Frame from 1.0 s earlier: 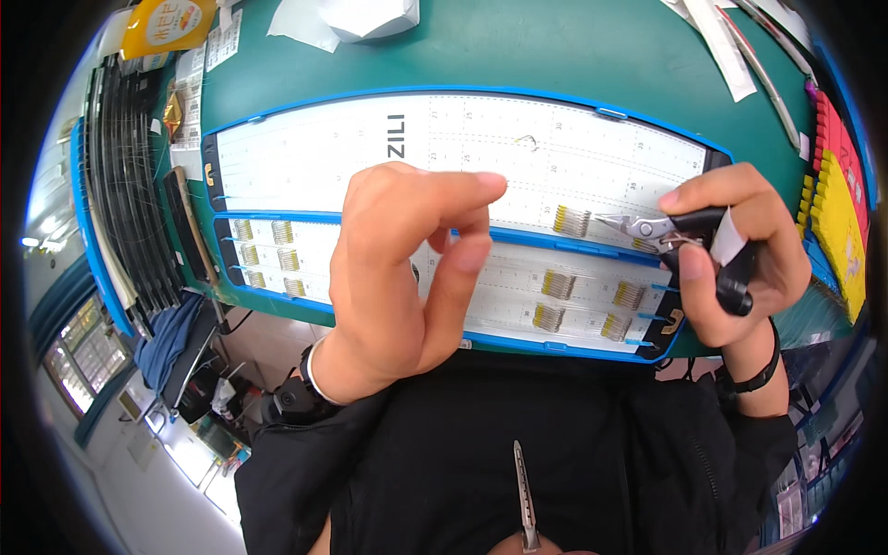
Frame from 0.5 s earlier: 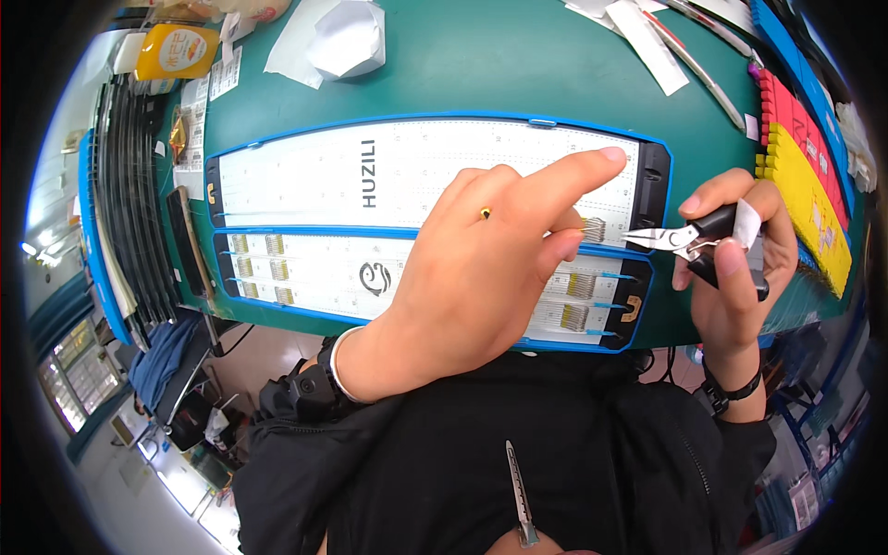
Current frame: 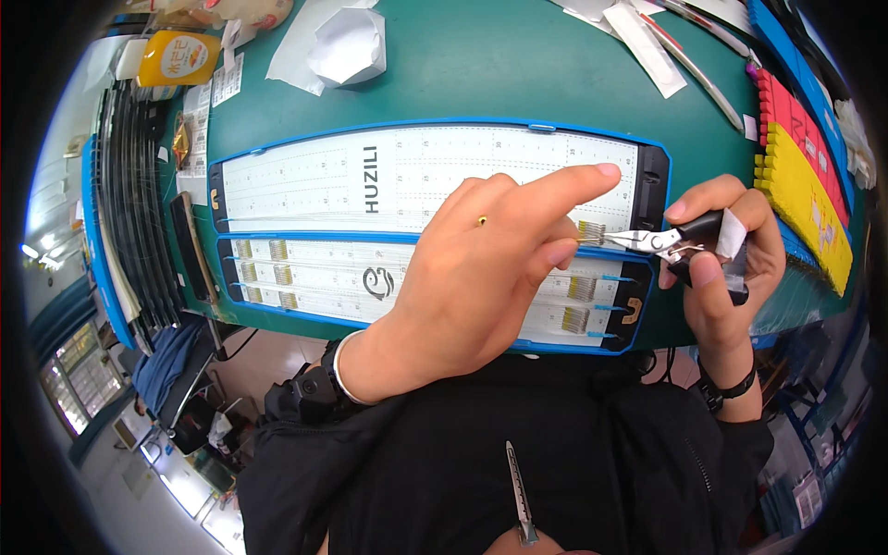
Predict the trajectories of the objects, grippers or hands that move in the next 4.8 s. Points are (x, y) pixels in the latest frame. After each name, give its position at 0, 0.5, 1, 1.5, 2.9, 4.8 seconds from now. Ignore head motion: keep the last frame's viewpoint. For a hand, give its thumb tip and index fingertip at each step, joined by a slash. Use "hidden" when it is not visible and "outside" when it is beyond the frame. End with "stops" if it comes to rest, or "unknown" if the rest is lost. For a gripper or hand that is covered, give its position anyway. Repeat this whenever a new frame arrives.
small black-handled pliers: (680, 243) (670, 235) (672, 249) (671, 249) (669, 246) (816, 342)
left hand: (551, 235)/(578, 161) (541, 328)/(559, 212) (552, 349)/(558, 240) (551, 348)/(559, 245) (549, 331)/(557, 244) (471, 268)/(464, 180)
right hand: (688, 257)/(718, 247) (669, 250)/(708, 242) (692, 250)/(712, 260) (693, 249)/(712, 262) (683, 250)/(710, 257) (810, 321)/(818, 312)

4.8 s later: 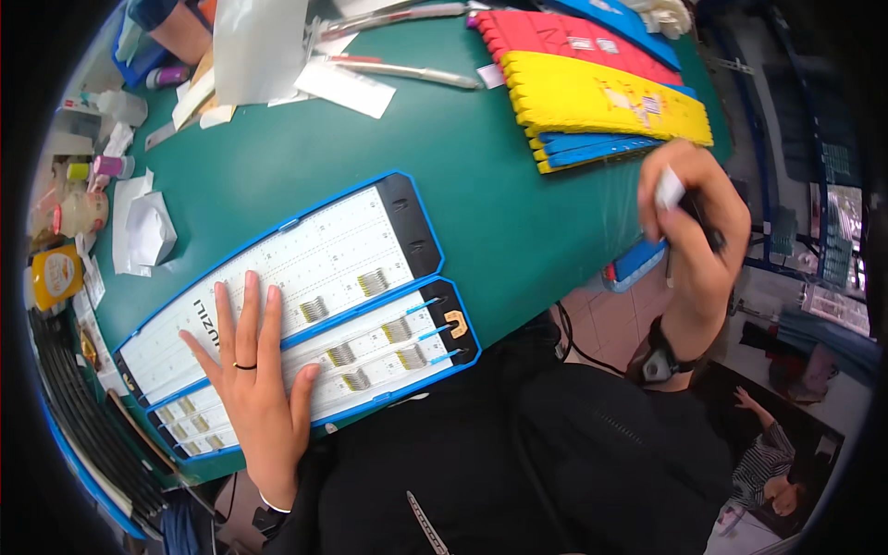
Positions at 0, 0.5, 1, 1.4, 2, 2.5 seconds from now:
small black-handled pliers: (685, 215) (680, 176) (676, 154) (674, 144) hidden (788, 217)
right hand: (663, 201)/(666, 187) (664, 133)/(674, 125) (661, 133)/(665, 137) (664, 127)/(668, 127) unknown

